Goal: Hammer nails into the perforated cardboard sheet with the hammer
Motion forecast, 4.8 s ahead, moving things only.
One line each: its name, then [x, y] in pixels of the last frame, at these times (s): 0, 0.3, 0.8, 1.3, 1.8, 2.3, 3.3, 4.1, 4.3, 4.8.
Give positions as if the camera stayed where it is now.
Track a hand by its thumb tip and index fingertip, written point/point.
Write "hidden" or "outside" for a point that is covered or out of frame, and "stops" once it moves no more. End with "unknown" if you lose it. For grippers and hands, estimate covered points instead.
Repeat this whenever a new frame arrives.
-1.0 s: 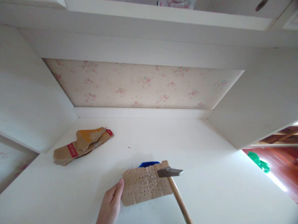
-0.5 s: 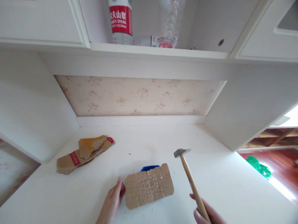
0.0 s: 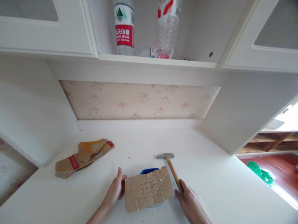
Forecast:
wooden-handled hammer: [173, 170] [166, 165] [163, 164] stops
left hand: [125, 166]/[126, 184] [124, 162]/[127, 180] [123, 163]/[126, 181] [126, 163]/[126, 181] [128, 163]/[126, 182] [129, 163]/[127, 182] [129, 163]/[127, 182] [131, 164]/[128, 181] [132, 166]/[129, 181] [133, 168]/[129, 181]
right hand: [179, 189]/[176, 185] [178, 192]/[171, 179] [169, 174]/[166, 180] [168, 154]/[169, 163] [166, 156]/[170, 165] [164, 156]/[168, 165] [162, 157]/[167, 167] stops

